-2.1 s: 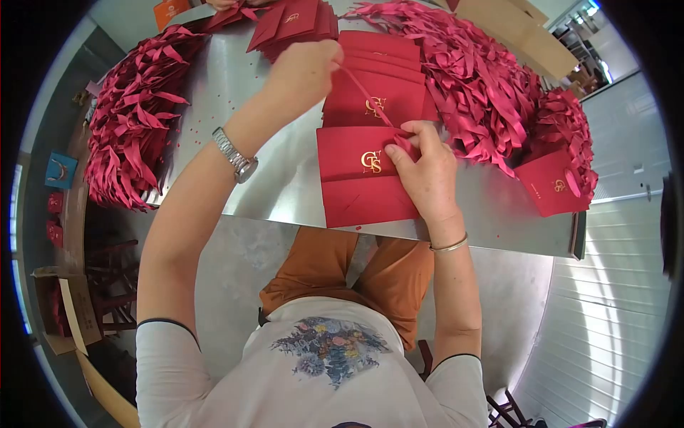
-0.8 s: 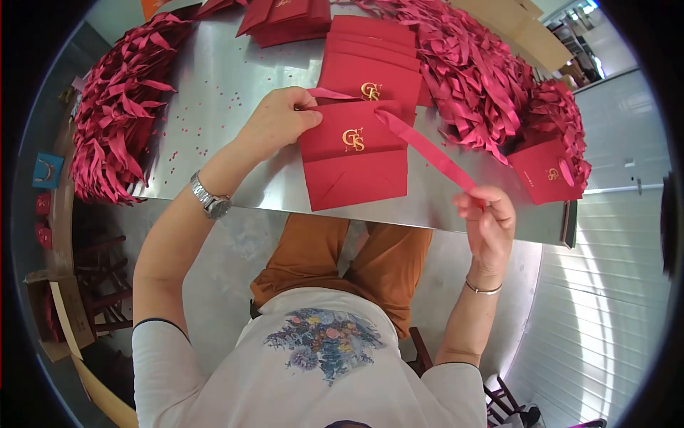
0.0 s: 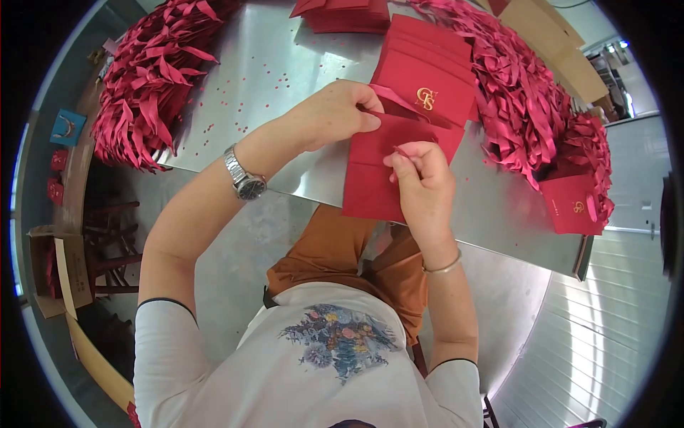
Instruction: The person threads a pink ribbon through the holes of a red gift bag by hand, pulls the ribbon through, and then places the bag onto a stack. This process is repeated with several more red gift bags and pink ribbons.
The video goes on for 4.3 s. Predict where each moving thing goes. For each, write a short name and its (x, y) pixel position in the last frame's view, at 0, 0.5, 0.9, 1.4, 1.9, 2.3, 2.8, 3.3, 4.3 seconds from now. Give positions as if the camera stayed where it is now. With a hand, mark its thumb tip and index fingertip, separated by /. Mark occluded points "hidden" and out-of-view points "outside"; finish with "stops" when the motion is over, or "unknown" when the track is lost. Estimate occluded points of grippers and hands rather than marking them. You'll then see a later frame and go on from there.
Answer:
red gift bag with gold logo: (385, 166) (379, 172) (376, 173) (379, 177) (378, 179) (377, 178) (378, 179) (379, 178) (386, 177)
left hand: (376, 123)/(375, 122) (372, 135)/(379, 134) (369, 135)/(378, 132) (364, 140)/(371, 136) (369, 141)/(377, 138) (365, 141)/(374, 138) (367, 140)/(376, 134) (366, 139)/(374, 132) (361, 143)/(365, 139)
right hand: (393, 157)/(397, 148) (387, 148)/(390, 149) (384, 145)/(387, 148) (380, 151)/(384, 153) stops

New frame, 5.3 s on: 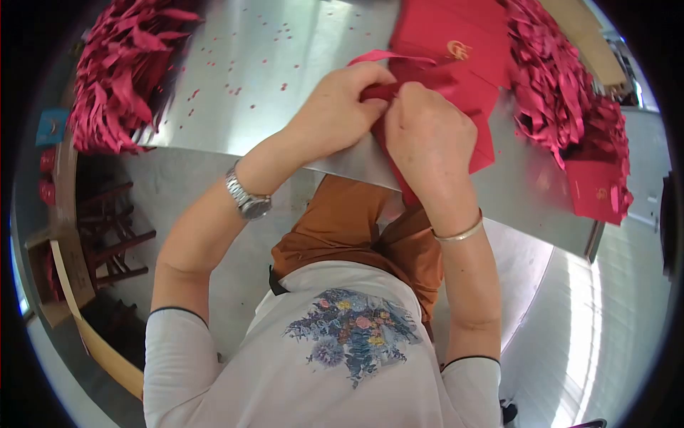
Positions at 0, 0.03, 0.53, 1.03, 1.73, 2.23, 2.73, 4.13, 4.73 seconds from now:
red gift bag with gold logo: (430, 134) (435, 133) (447, 123) (445, 135) (404, 116) (396, 105) hidden (436, 135) (492, 156)
pink satin ribbon: (433, 83) (439, 84) (444, 96) (467, 108) (479, 147) (475, 143) (474, 141) (488, 141) (523, 140)
left hand: (382, 101)/(390, 88) (381, 102)/(388, 88) (375, 103)/(381, 95) (378, 97)/(378, 88) (379, 88)/(380, 75) (370, 68)/(371, 61) unknown
right hand: (398, 103)/(408, 109) (397, 103)/(408, 109) (408, 116)/(415, 121) (443, 119)/(440, 122) (503, 144)/(498, 144) (500, 139)/(495, 140) (499, 139)/(495, 139) (513, 152)/(509, 148) (485, 140)/(491, 140)

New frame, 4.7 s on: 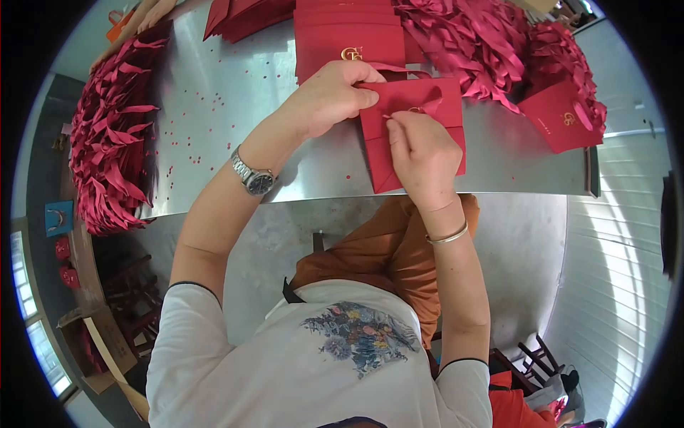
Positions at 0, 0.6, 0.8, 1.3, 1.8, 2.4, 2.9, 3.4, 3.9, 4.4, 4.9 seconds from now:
red gift bag with gold logo: (413, 133) (396, 132) (396, 134) (398, 138) (396, 140) (403, 132) (407, 125) (416, 122) (409, 122) (412, 121) (417, 118)
pink satin ribbon: (430, 104) (409, 93) (407, 93) (407, 96) (406, 96) (408, 89) (408, 83) (417, 82) (418, 76) (413, 98) (387, 99)
left hand: (377, 97)/(384, 94) (370, 99)/(378, 92) (369, 102)/(379, 93) (368, 102)/(375, 95) (368, 102)/(376, 97) (368, 103)/(378, 92) (369, 106)/(376, 94) (375, 109)/(382, 98) (377, 89)/(387, 92) (365, 119)/(377, 112) (355, 111)/(363, 108)
right hand: (393, 122)/(398, 120) (387, 108)/(392, 111) (387, 107)/(390, 110) (385, 111)/(390, 114) (384, 110)/(387, 112) (389, 107)/(396, 113) (390, 101)/(388, 103) (393, 97)/(400, 107) (392, 96)/(400, 104) (382, 123)/(393, 126) (410, 163)/(451, 115)

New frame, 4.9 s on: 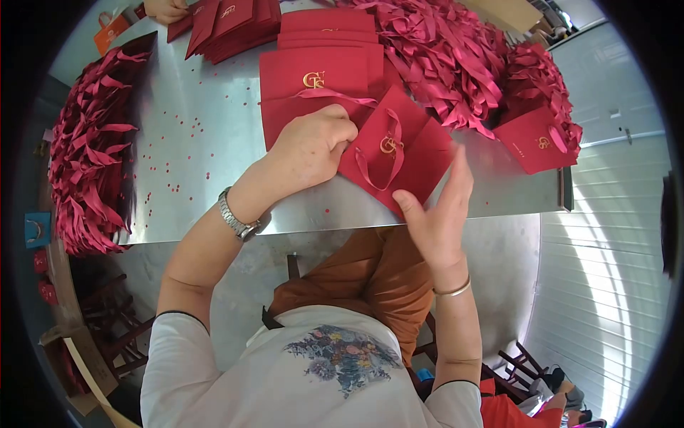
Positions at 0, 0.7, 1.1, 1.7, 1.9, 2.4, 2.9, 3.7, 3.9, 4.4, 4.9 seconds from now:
red gift bag with gold logo: (397, 153) (391, 154) (385, 155) (402, 147) (421, 145) (462, 160) (388, 176) (376, 185) (371, 186) (384, 180) (384, 174)
pink satin ribbon: (391, 174) (391, 174) (391, 174) (368, 129) (381, 127) (459, 69) (386, 121) (398, 122) (407, 133) (414, 111) (392, 89)
pink satin ribbon: hidden hidden hidden hidden hidden hidden (449, 130) (435, 147) (428, 142) (455, 155) (477, 153)
red gift bag with gold logo: (315, 95) (314, 105) (316, 105) (331, 121) stops
left hand: (335, 144)/(343, 141) (314, 88)/(325, 67) (300, 84)/(303, 72) (340, 167)/(334, 158) (345, 162)/(341, 154) (339, 170)/(339, 156) (360, 154)/(368, 142) (406, 124)/(371, 115) (401, 95)/(366, 101) (385, 122)/(374, 118) (384, 122)/(383, 116)
right hand: (388, 197)/(430, 150) (387, 197)/(422, 150) (387, 196)/(418, 151) (405, 192)/(469, 154) (452, 192)/(464, 156) (470, 210)/(480, 198) (445, 156)/(439, 144) (415, 181)/(421, 169) (410, 182)/(417, 168) (460, 169)/(459, 159) (495, 167)/(492, 158)

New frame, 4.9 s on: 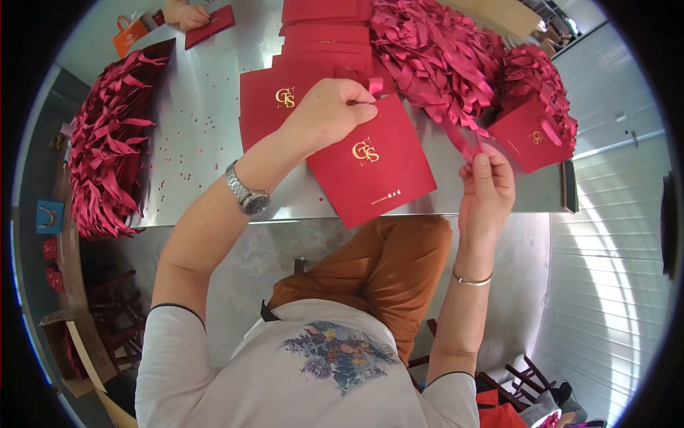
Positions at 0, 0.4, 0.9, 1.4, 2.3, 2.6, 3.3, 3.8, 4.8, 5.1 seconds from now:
red gift bag with gold logo: (372, 164) (366, 181) (359, 186) stops
pink satin ribbon: (374, 86) (373, 94) (361, 96) (361, 98) (357, 98) stops
pink satin ribbon: (460, 141) (423, 135) (418, 133) (413, 132) (410, 129) stops
left hand: (370, 115)/(370, 112) (372, 138)/(380, 127) (365, 151)/(367, 143) (362, 147)/(364, 141) (357, 150)/(362, 143) (357, 149)/(362, 143) (354, 152)/(364, 141) (358, 153)/(365, 138) (356, 152)/(367, 146) (357, 150)/(368, 143)
right hand: (477, 153)/(475, 145) (397, 156)/(400, 152) (389, 152)/(393, 152) (378, 150)/(385, 151) (376, 152)/(381, 154) (373, 150)/(378, 151) (376, 146)/(380, 150) (377, 148)/(384, 154) stops

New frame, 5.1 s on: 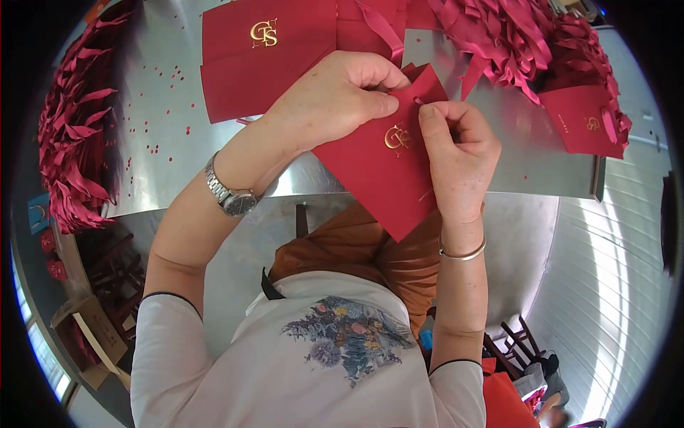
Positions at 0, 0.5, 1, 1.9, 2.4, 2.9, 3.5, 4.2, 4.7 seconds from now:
red gift bag with gold logo: (389, 156) (390, 157) (403, 159) (414, 159) (427, 171) (469, 163) (453, 166) (448, 164) (443, 176)
pink satin ribbon: (383, 30) (384, 32) (383, 34) (384, 36) (394, 44) (420, 64) (458, 74) (454, 72) (473, 84)
pink satin ribbon: (469, 81) (468, 79) (470, 78) (379, 78) (391, 91) (456, 107) (496, 149) (496, 166) (461, 168)
left hand: (389, 103)/(404, 94) (388, 103)/(403, 89) (393, 101)/(410, 87) (287, 25)/(287, 22) (374, 183)/(368, 152) (428, 179)/(418, 157) (398, 122)/(402, 100) (393, 120)/(396, 95) (412, 134)/(410, 104)
right hand: (424, 108)/(427, 113) (421, 105)/(424, 107) (422, 102)/(425, 107) (416, 120)/(441, 104) (438, 126)/(450, 109) (505, 117)/(498, 93) (514, 202)/(515, 179) (509, 257)/(512, 227) (472, 181)/(471, 160)

